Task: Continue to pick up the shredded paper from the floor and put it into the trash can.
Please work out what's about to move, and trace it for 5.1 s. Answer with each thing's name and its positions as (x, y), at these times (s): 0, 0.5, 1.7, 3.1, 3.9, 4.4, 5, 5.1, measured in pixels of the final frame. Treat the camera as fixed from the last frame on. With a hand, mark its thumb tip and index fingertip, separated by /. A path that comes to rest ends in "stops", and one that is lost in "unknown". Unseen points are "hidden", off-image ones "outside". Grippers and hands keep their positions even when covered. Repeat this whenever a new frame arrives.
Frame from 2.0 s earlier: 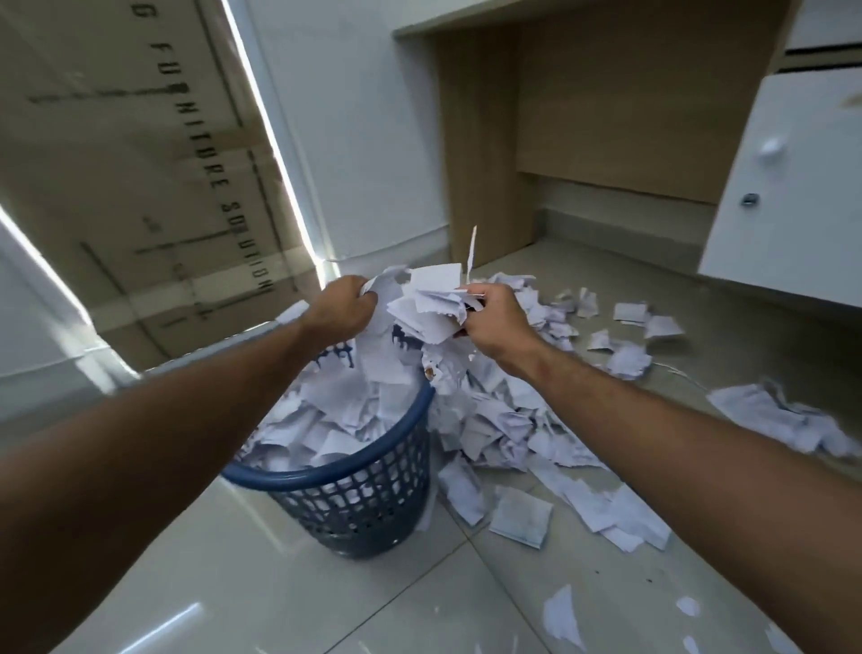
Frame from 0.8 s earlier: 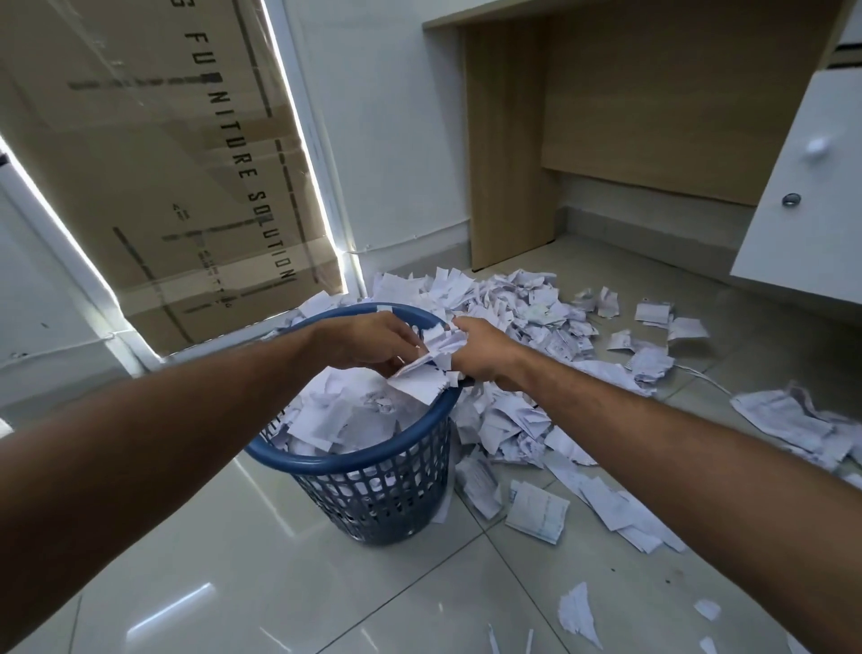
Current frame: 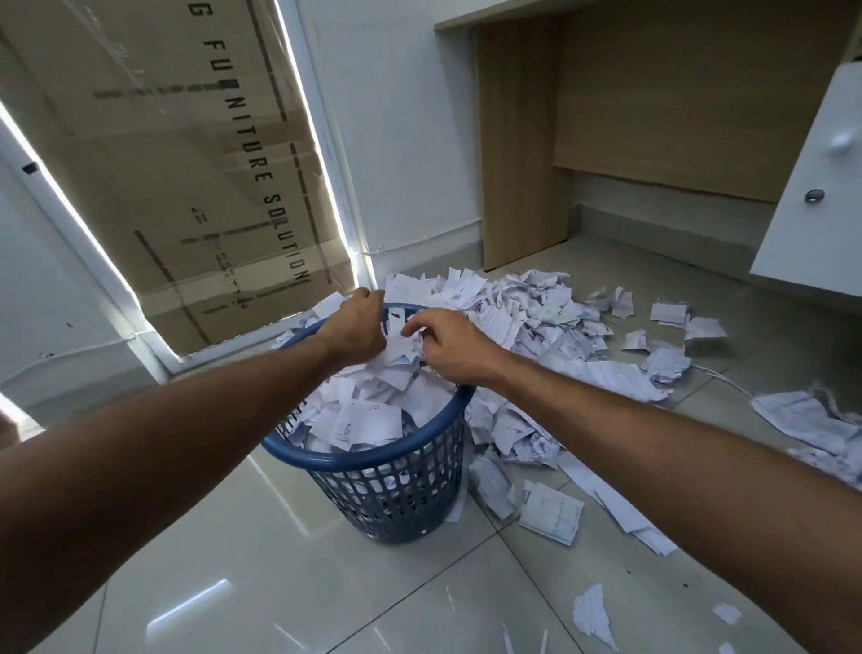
bunch of torn white paper: (694, 505) (694, 505) (714, 467) (591, 303) (370, 341) hidden hidden hidden
left hand: (375, 332)/(382, 305) (580, 348)/(578, 305) (686, 537)/(722, 477) (546, 292)/(541, 280) (371, 341)/(366, 317) (500, 302)/(494, 291) (637, 423)/(627, 371) (626, 439)/(620, 382)
right hand: (430, 338)/(405, 328) (614, 345)/(595, 332) (776, 501)/(830, 464) (588, 316)/(587, 301) (371, 357)/(381, 355) (509, 305)/(504, 312) (668, 418)/(690, 389) (667, 444)/(697, 407)

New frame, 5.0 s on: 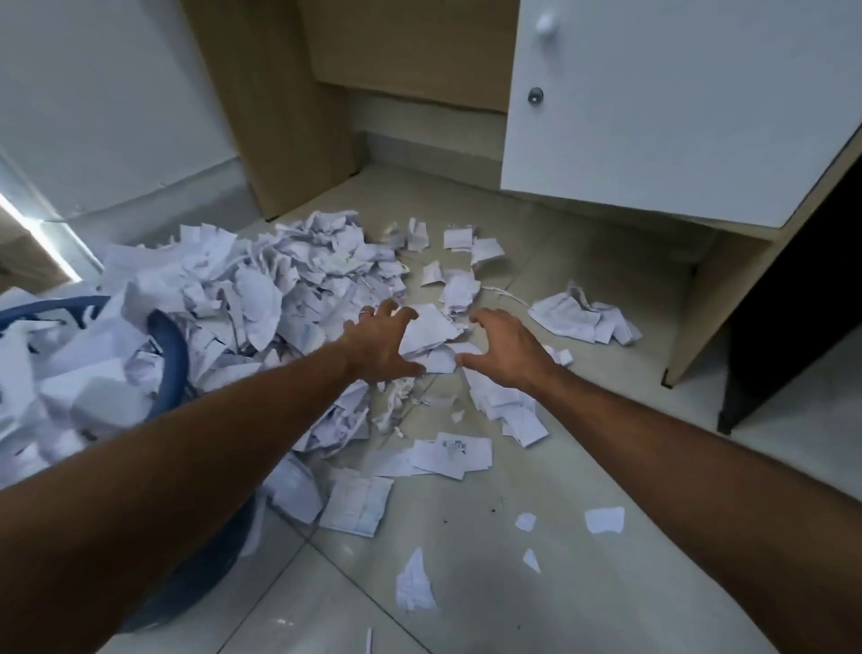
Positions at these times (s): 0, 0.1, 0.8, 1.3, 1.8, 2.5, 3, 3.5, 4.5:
bunch of white paper with a curled strip: (442, 344) (442, 344) (455, 353) (456, 372) (436, 264) (54, 151) outside outside hidden
left hand: (426, 372)/(412, 316) (423, 389)/(410, 327) (427, 408)/(406, 331) (403, 389)/(405, 369) (389, 303)/(387, 285) (39, 244)/(39, 224) outside outside (380, 344)/(371, 272)
right hand: (454, 358)/(471, 320) (460, 382)/(483, 334) (485, 397)/(495, 377) (506, 401)/(504, 398) (468, 306)/(468, 288) (125, 204)/(138, 186) outside outside (424, 355)/(429, 296)

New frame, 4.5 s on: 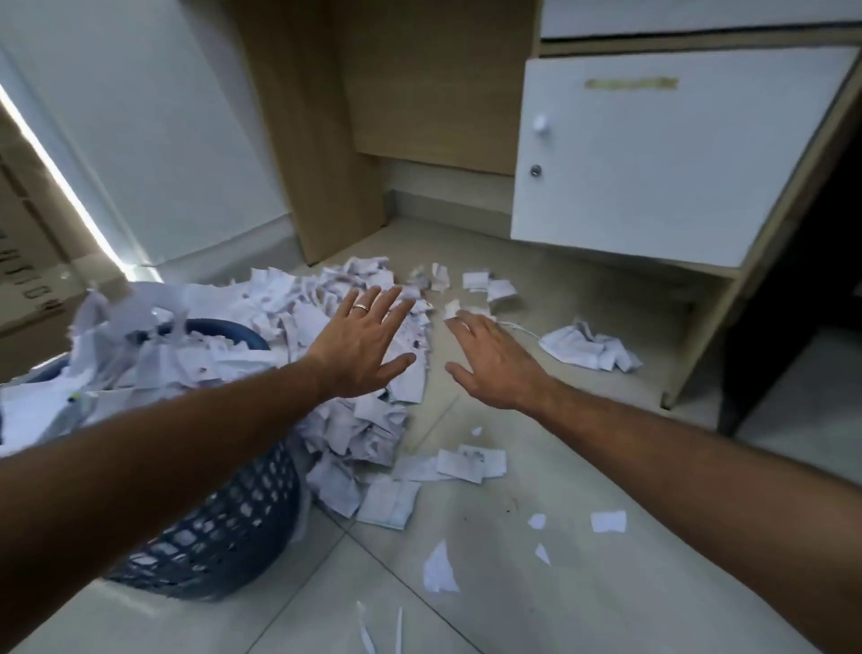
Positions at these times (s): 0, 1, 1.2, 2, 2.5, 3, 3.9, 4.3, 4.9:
bunch of flat white paper scraps: (442, 467) (419, 451) (413, 454) (426, 455) (423, 430) (404, 317) (157, 387) (166, 402) (151, 437)
left hand: (415, 353)/(408, 299) (362, 501)/(402, 427) (368, 473)/(392, 428) (369, 439)/(396, 395) (368, 382)/(389, 357) (348, 297)/(367, 269) (131, 396)/(152, 377) (189, 433)/(193, 390) (177, 474)/(161, 389)
right hand: (448, 364)/(452, 319) (447, 457)/(446, 446) (471, 469)/(466, 463) (452, 498)/(467, 468) (454, 476)/(461, 475) (420, 351)/(422, 347) (178, 399)/(201, 394) (178, 402)/(180, 356) (143, 453)/(158, 385)

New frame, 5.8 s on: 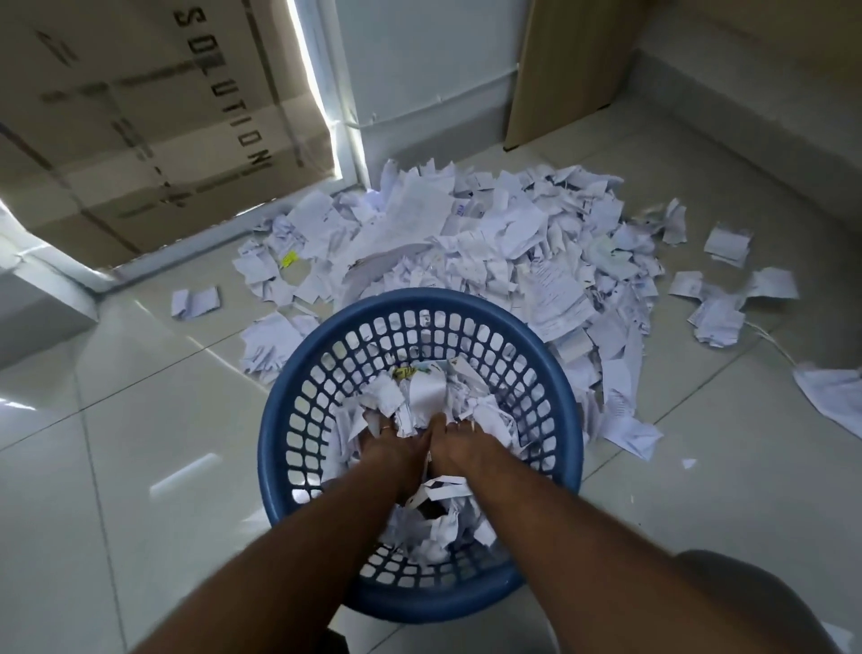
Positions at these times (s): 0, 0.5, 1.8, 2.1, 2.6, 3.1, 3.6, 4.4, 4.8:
left hand: (406, 475)/(443, 411) (410, 478)/(430, 408) (497, 448)/(488, 414) (547, 493)/(523, 426) (515, 480)/(477, 419) (509, 475)/(470, 419) (519, 483)/(478, 420) (565, 404)/(540, 348) (662, 429)/(650, 380)
right hand: (426, 463)/(446, 410) (461, 399)/(459, 365) (598, 440)/(605, 402) (599, 447)/(605, 406) (596, 456)/(605, 412) (610, 466)/(620, 420) (593, 452)/(598, 415) (579, 394)/(563, 386) (697, 395)/(698, 374)

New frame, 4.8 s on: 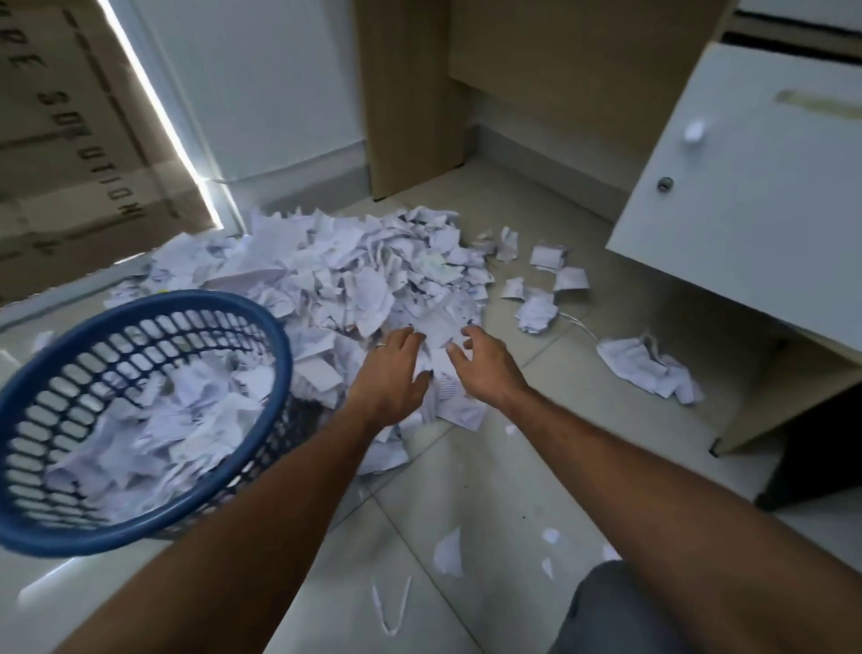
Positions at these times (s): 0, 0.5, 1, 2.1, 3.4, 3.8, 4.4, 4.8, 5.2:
bunch of crumpled white paper: (648, 368) (648, 368) (601, 365) (608, 390) (580, 524) (522, 528) (514, 544) (527, 480) (429, 315)
white paper scraps with a thin strip: hidden hidden hidden hidden (490, 550) (488, 552) (407, 567) stops
left hand: (426, 374)/(419, 339) (535, 419)/(515, 366) (504, 424)/(480, 381) (515, 411)/(520, 405) (501, 500)/(508, 489) (460, 506)/(457, 497) (494, 542)/(477, 519) (484, 478)/(481, 474) (388, 316)/(388, 291)
right hand: (449, 343)/(462, 333) (578, 364)/(600, 345) (605, 381)/(600, 368) (623, 410)/(619, 393) (632, 559)/(619, 540) (553, 538)/(555, 537) (560, 567)/(557, 568) (535, 485)/(537, 501) (450, 317)/(447, 319)

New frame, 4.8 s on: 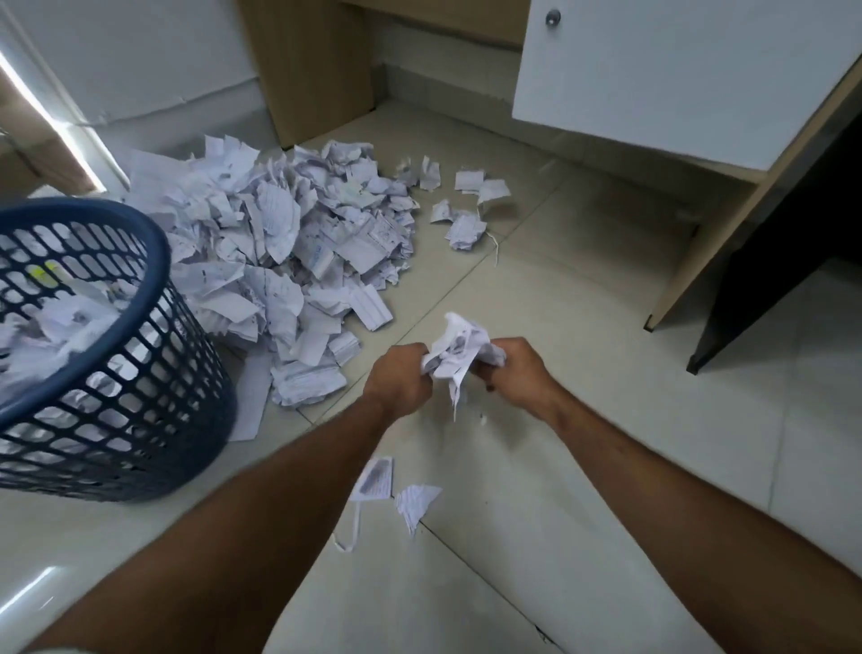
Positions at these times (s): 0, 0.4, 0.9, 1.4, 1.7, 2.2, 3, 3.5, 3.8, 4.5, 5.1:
bunch of crumpled white paper: (461, 351) (314, 151) (4, 267) (19, 332) stops
white paper scraps with a thin strip: (372, 480) (372, 480) (372, 480) (372, 480) (372, 480) (366, 482) (374, 460) (414, 416) (386, 396) (342, 380) (316, 234)
small triangular paper scrap: (416, 504) (416, 504) (416, 504) (416, 504) (416, 504) (413, 509) (425, 423) (485, 419) (451, 402) (415, 393) (352, 260)
left hand: (426, 377)/(422, 374) (278, 189)/(275, 164) (6, 327)/outside (151, 275)/(173, 224) (282, 310)/(304, 265) (364, 544)/(382, 447) (380, 458)/(358, 473) (422, 411)/(403, 430) (388, 395)/(378, 395) (341, 379)/(337, 386) (316, 243)/(300, 259)
right hand: (476, 370)/(478, 379) (346, 175)/(342, 178) (74, 305)/(56, 253) (168, 250)/(160, 216) (297, 309)/(294, 270) (384, 494)/(365, 452) (434, 420)/(429, 422) (490, 419)/(483, 413) (446, 419)/(443, 396) (415, 392)/(407, 388) (353, 262)/(352, 249)

